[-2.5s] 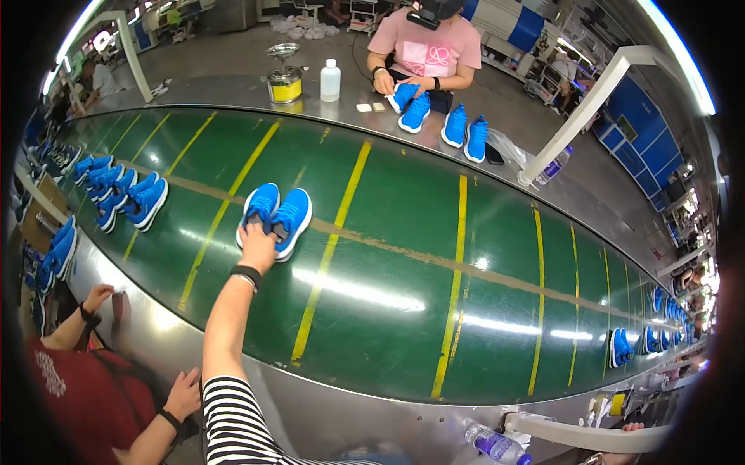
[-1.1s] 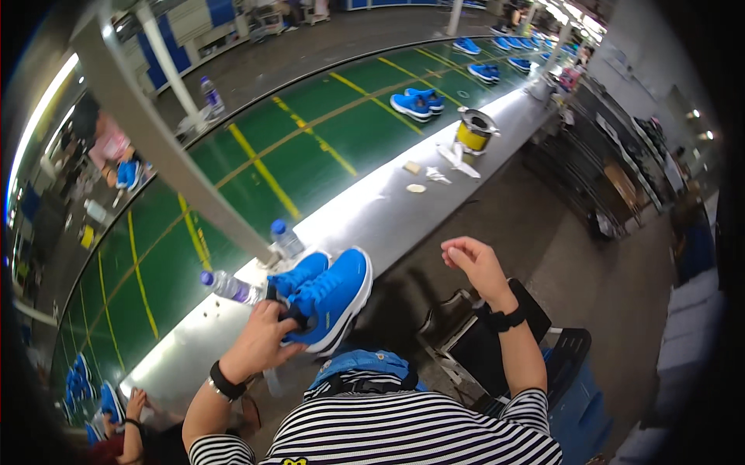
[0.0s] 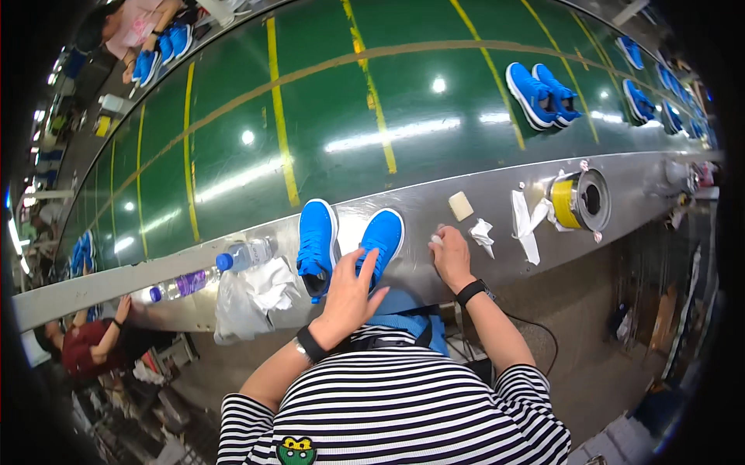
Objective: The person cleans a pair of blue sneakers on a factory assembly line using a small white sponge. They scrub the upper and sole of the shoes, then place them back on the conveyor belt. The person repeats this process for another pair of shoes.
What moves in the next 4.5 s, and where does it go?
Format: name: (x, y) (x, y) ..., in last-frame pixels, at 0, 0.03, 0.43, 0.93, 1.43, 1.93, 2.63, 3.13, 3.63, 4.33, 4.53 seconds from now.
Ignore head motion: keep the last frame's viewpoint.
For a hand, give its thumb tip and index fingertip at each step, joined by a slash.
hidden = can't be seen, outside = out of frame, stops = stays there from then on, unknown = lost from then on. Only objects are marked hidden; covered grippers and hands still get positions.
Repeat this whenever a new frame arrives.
blue sneaker (right foot): (378, 246) (380, 246) (385, 240) (387, 240) (379, 250) (372, 258) (383, 250) (396, 240) (388, 245) stops
small oval white sponge: (436, 241) (434, 239) (422, 216) (418, 237) (449, 234) stops
small crumpled white cloth: (482, 236) (482, 236) (482, 236) (482, 236) (488, 236) (582, 202) (591, 191) (448, 227) (395, 222) (403, 227) (406, 220)
left hand: (380, 292)/(374, 253) (384, 285)/(377, 246) (394, 267)/(381, 224) (394, 262)/(367, 231) (384, 261)/(359, 230) (376, 261)/(352, 230) (391, 259)/(362, 227) (407, 269)/(388, 233) (419, 278)/(387, 240) (424, 281)/(393, 242) (423, 281)/(393, 241)
right hand: (433, 245)/(438, 233) (431, 245)/(436, 234) (417, 222)/(416, 221) (423, 242)/(420, 232) (490, 233)/(489, 228) (583, 202)/(584, 199) (596, 193)/(596, 190) (444, 229)/(443, 225) (386, 224)/(391, 219) (392, 226)/(398, 225) (394, 223)/(401, 223)

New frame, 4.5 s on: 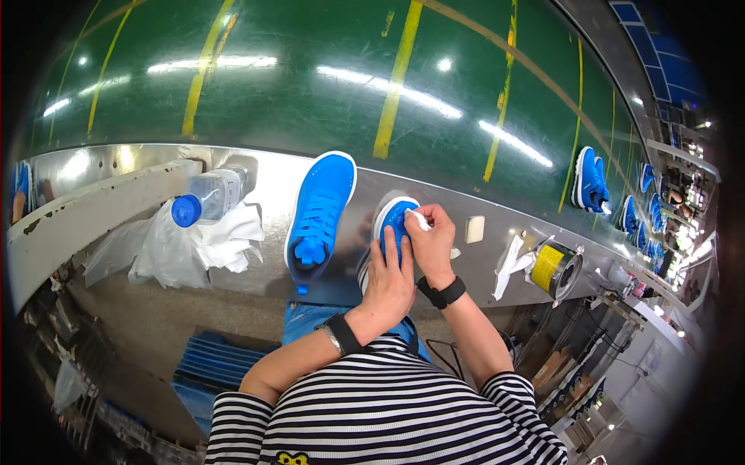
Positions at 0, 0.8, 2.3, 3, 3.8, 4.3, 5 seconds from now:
blue sneaker (right foot): (391, 235) (392, 233) (390, 234) (385, 245) (376, 255) (378, 249) (376, 246)
small crumpled white cloth: (419, 219) (405, 234) (409, 229) (419, 238) (392, 226) (410, 232) (409, 245)
left hand: (409, 287)/(402, 238) (406, 287)/(400, 238) (406, 287)/(399, 239) (385, 284)/(396, 245) (382, 280)/(394, 245) stops
right hand: (407, 217)/(413, 219) (399, 231)/(401, 225) (401, 225)/(402, 219) (416, 240)/(419, 235) (398, 227)/(395, 225) (411, 230)/(404, 230) (412, 237)/(410, 237)

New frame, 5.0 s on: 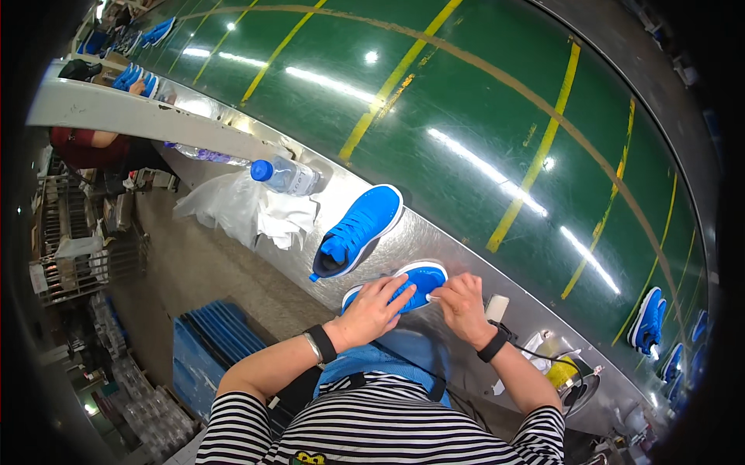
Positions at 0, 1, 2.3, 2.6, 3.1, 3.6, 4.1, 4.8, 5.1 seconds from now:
blue sneaker (left foot): (359, 230) (308, 272) (284, 326) (284, 322) (285, 320) (285, 314) stops
small oval white sponge: hidden (463, 320) (319, 324) (320, 318) (314, 326) (325, 308) (308, 322) (307, 323) (311, 310)
small crumpled white cloth: (432, 298) (520, 334) stops
left hand: (396, 318)/(414, 287) (308, 283)/(308, 237) (290, 336)/(294, 292) (289, 335)/(293, 290) (288, 335)/(291, 289) (286, 332)/(289, 286) (287, 329)/(287, 285) (285, 326)/(288, 282) (286, 325)/(292, 281)
right hand: (439, 295)/(437, 292) (459, 325)/(467, 322) (319, 318)/(328, 323) (320, 313)/(328, 322) (314, 320)/(320, 329) (321, 308)/(325, 316) (309, 316)/(313, 325) (301, 327)/(305, 333) (329, 307)/(335, 313)

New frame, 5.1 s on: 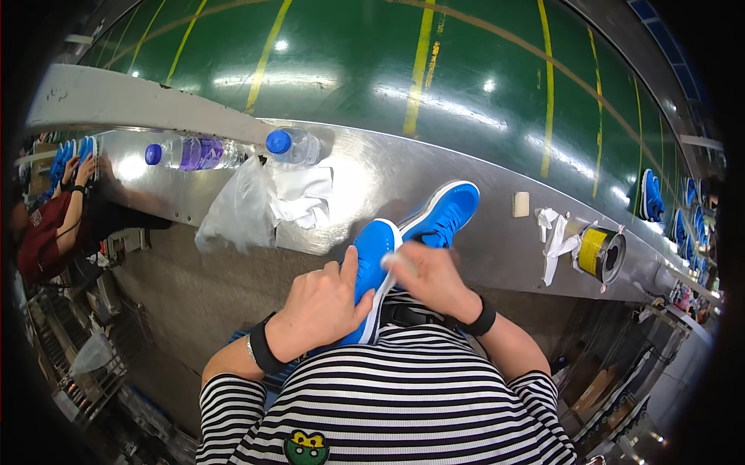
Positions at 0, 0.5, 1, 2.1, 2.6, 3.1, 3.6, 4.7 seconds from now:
blue sneaker (left foot): (363, 279) (367, 276) (391, 207) (402, 201) (414, 202) (407, 204) (400, 206) (405, 174)
blue sneaker (right foot): (442, 216) (442, 216) (442, 216) (452, 220) (466, 215) (457, 207) (460, 213) (477, 188)
small oval white sponge: (395, 262) (421, 219) (501, 236) stops
left hand: (366, 295)/(349, 250) (365, 295)/(349, 250) (390, 225)/(381, 173) (391, 232)/(384, 191) (393, 240)/(386, 187) (397, 232)/(384, 187) (383, 191)/(383, 192) (376, 155)/(405, 162)
right hand: (402, 254)/(406, 259) (413, 234)/(421, 242) (501, 236)/(503, 230) (415, 258)/(458, 234) (447, 257)/(481, 228) (442, 242)/(481, 209) (479, 218)/(474, 203) (505, 185)/(479, 177)

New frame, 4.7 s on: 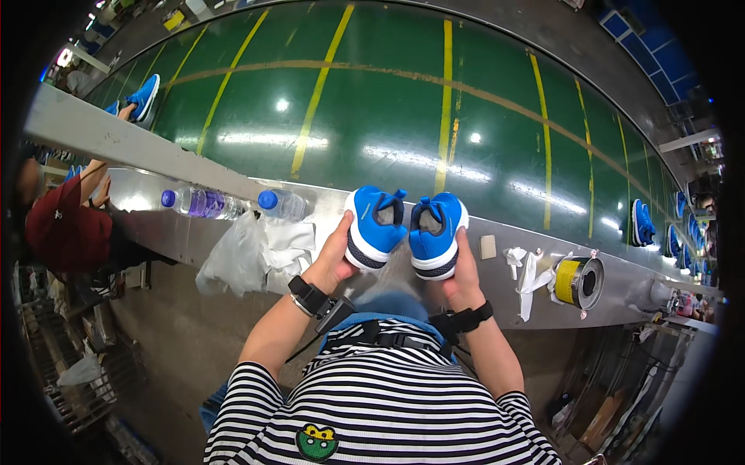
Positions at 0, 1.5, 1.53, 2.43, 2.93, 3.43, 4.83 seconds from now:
blue sneaker (left foot): (375, 226) (372, 240) (372, 240) (372, 240) (368, 242) (374, 247) (382, 236)
blue sneaker (right foot): (436, 234) (433, 242) (433, 242) (436, 246) (428, 249) (429, 253) (432, 235)
left hand: (349, 210)/(376, 216) (364, 264)/(368, 256) (364, 265)/(368, 256) (360, 262)/(360, 238) (358, 263)/(344, 228) (352, 276)/(348, 234) (408, 289)/(427, 259)
right hand: (462, 228)/(440, 224) (445, 263)/(434, 252) (445, 262)/(433, 252) (443, 270)/(441, 250) (428, 281)/(444, 246) (425, 286)/(446, 252) (449, 220)/(448, 224)

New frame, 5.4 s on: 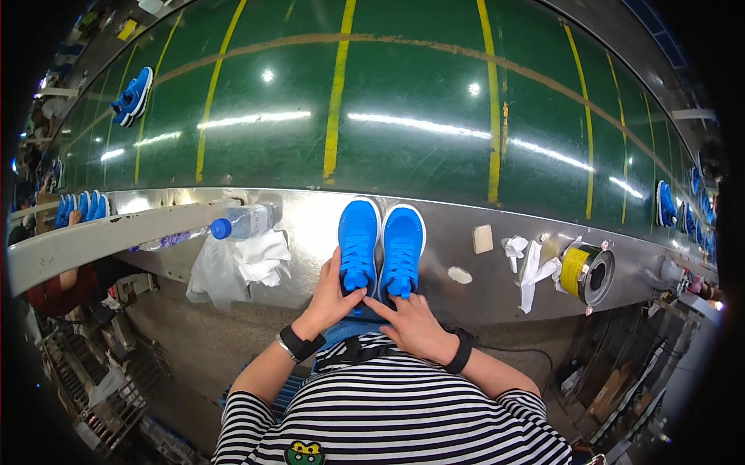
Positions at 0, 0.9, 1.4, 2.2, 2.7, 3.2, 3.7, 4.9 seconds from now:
blue sneaker (left foot): (359, 244) (358, 249) (360, 236) (357, 245) (468, 187) (544, 152) (554, 137) (49, 202)
blue sneaker (right foot): (402, 252) (424, 270) (422, 289) (402, 244) (472, 246) (532, 196) (583, 150) (40, 209)
left hand: (360, 292)/(334, 247) (363, 284)/(348, 239) (420, 256)/(414, 230) (338, 253)/(345, 246) (361, 235)/(369, 232) (381, 244)/(383, 239) (377, 264)/(373, 255) (156, 115)/(150, 97)
right hand: (387, 325)/(371, 299) (432, 293)/(437, 271) (431, 306)/(432, 284) (377, 314)/(371, 291) (504, 206)/(474, 199) (552, 167)/(532, 164) (561, 172)/(567, 155) (55, 289)/(40, 217)

